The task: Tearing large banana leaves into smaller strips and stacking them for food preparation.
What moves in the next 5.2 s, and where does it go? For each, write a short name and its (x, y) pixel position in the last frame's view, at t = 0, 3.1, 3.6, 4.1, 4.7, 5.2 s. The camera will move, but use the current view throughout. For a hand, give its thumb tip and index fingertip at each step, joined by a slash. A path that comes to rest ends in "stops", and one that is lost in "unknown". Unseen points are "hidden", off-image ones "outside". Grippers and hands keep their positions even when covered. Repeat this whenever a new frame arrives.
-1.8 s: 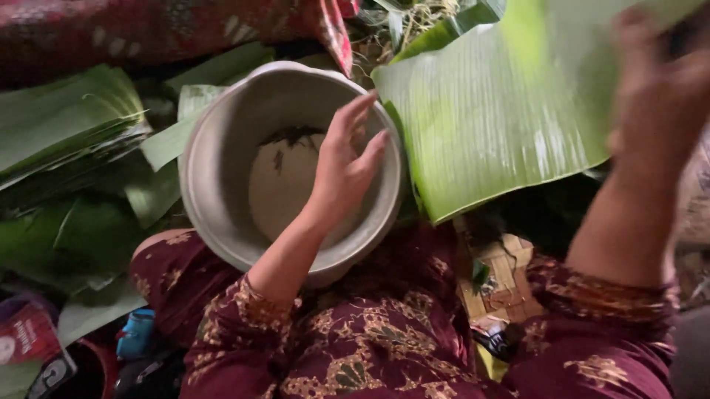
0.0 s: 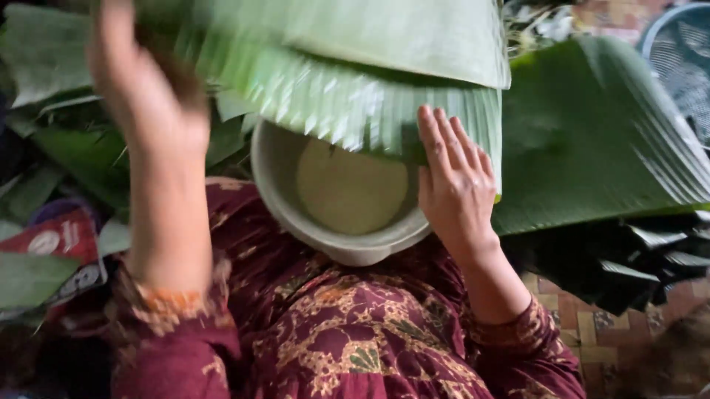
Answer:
large banana leaf: (377, 78) (372, 165) (348, 162) (388, 154) (392, 152) (382, 144)
narrow banana leaf scrap: hidden hidden hidden (53, 252) (259, 212) hidden

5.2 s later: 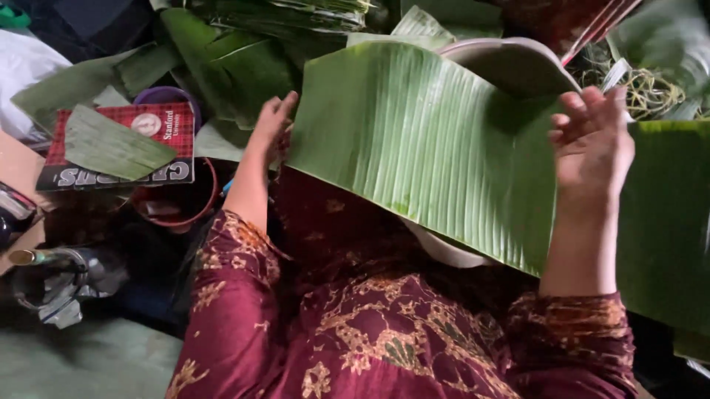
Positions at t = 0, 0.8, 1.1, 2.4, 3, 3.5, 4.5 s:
large banana leaf: (499, 166) (485, 173) (489, 172) (539, 195) (533, 195) (497, 179) (485, 172)
bunch of torn banana leaf pieces: hidden hidden hidden (174, 75) (232, 112) (299, 110) (282, 111)
left hand: (295, 93)/(286, 105) (285, 115)/(282, 117) (304, 115)/(275, 116) (143, 72)/(126, 68) (230, 101)/(207, 102) (332, 150)/(319, 149) (322, 176)/(316, 160)
right hand: (595, 97)/(586, 100) (363, 152)/(373, 154) (362, 151)/(372, 155) (367, 216)/(363, 185) (373, 217)/(363, 183) (366, 224)/(364, 192) (374, 216)/(370, 203)

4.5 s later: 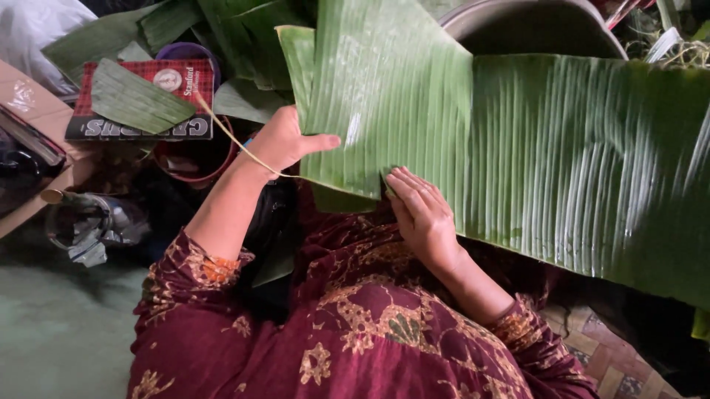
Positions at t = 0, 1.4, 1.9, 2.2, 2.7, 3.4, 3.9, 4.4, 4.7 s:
large banana leaf: (516, 150) (536, 172) (528, 162) (576, 177) (589, 186) (566, 170) (538, 175) (548, 168) (597, 173)
bunch of torn banana leaf pieces: (298, 72) hidden hidden (359, 116) (251, 64) hidden hidden hidden (373, 130)
left hand: (337, 146)/(332, 128) (363, 146)/(351, 141) (368, 136)/(358, 129) (340, 130)/(326, 122) (219, 72)/(214, 52) (363, 111)/(361, 110) (360, 142)/(350, 141) (371, 139)/(362, 136) (385, 133)/(361, 148)
right hand: (390, 190)/(387, 176) (367, 222)/(374, 183) (423, 184)/(417, 164) (429, 182)/(425, 163) (439, 229)/(436, 201) (386, 244)/(378, 215) (416, 200)/(422, 201) (422, 191)/(437, 194) (421, 189)/(437, 191)

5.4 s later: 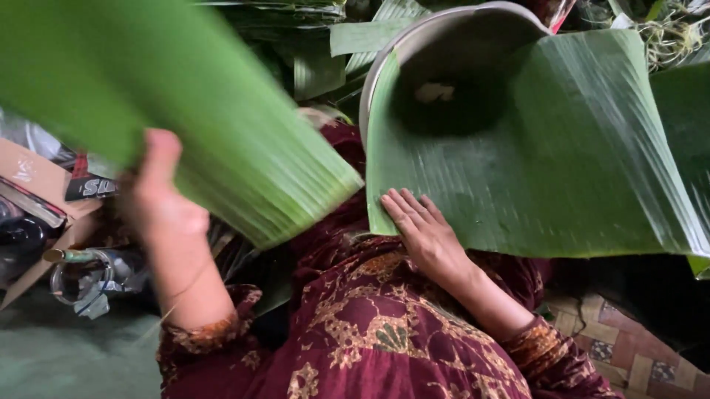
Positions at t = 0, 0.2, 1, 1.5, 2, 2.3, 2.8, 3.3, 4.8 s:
large banana leaf: (544, 155) (548, 153) (466, 144) (459, 144) (506, 137) (530, 141) (531, 145) (524, 150) (588, 154)
bunch of torn banana leaf pieces: (166, 105) (128, 118) (277, 95) (278, 103) (302, 128) (269, 127) (341, 128) hidden (353, 160)
left hand: (153, 131)/(143, 119) (89, 139)/(95, 125) (324, 129)/(301, 142) (308, 132)/(308, 138) (288, 127)/(285, 132) (237, 115)/(231, 119) (324, 134)/(327, 139) (385, 137)/(366, 137) (303, 137)/(302, 130)
right hand: (400, 241)/(386, 195) (412, 231)/(410, 192) (371, 241)/(365, 196) (382, 226)/(375, 204) (438, 198)/(432, 182) (579, 193)/(569, 174) (414, 216)/(405, 196) (374, 237)/(373, 204) (454, 194)/(462, 186)

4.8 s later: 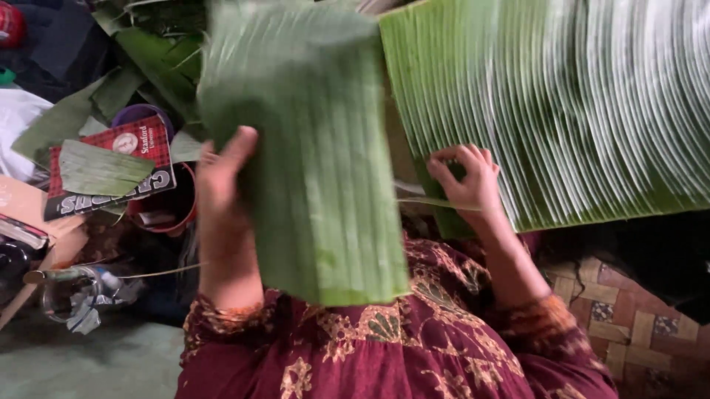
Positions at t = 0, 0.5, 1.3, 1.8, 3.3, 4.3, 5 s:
large banana leaf: (555, 111) (567, 108) (515, 111) (513, 110) (614, 110) (589, 131) (486, 122)
bunch of torn banana leaf pieces: (311, 150) (281, 138) hidden hidden (262, 69) hidden hidden
left hand: (252, 132)/(253, 125) (232, 143)/(237, 115) (316, 112)/(328, 122) (355, 132)/(338, 155) (246, 138)/(229, 106) (389, 67)/(391, 55) (301, 106)/(311, 102)
right hand: (427, 169)/(435, 160) (496, 203)/(487, 175) (356, 243)/(345, 197) (431, 170)/(446, 166) (481, 193)/(469, 161) (440, 234)/(423, 197) outside

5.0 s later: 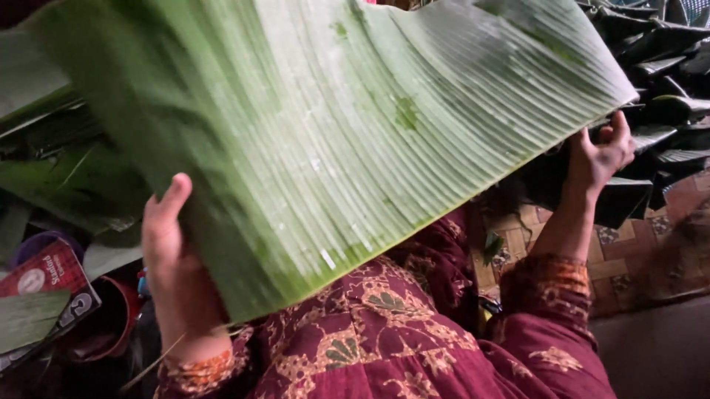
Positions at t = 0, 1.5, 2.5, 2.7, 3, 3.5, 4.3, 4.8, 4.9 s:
large banana leaf: (366, 133) (379, 159) (436, 148) (446, 149) (435, 168) (448, 172) (426, 174) (434, 172) (435, 174)
bunch of torn banana leaf pieces: hidden hidden (228, 182) (222, 185) (125, 192) outside hidden hidden hidden
left hand: (178, 183)/(193, 173) (215, 194)/(206, 187) (221, 203)/(198, 182) (194, 207)/(174, 201) (93, 202)/(82, 204) outside (293, 154)/(271, 153) (294, 159)/(281, 158) (293, 159)/(283, 157)
right hand: (578, 123)/(608, 112) (486, 152)/(483, 136) (310, 195)/(323, 185) (312, 186)/(315, 175) (301, 260)/(297, 194) (349, 234)/(331, 206) (258, 298)/(242, 237) (363, 196)/(378, 189) (361, 196)/(377, 189)

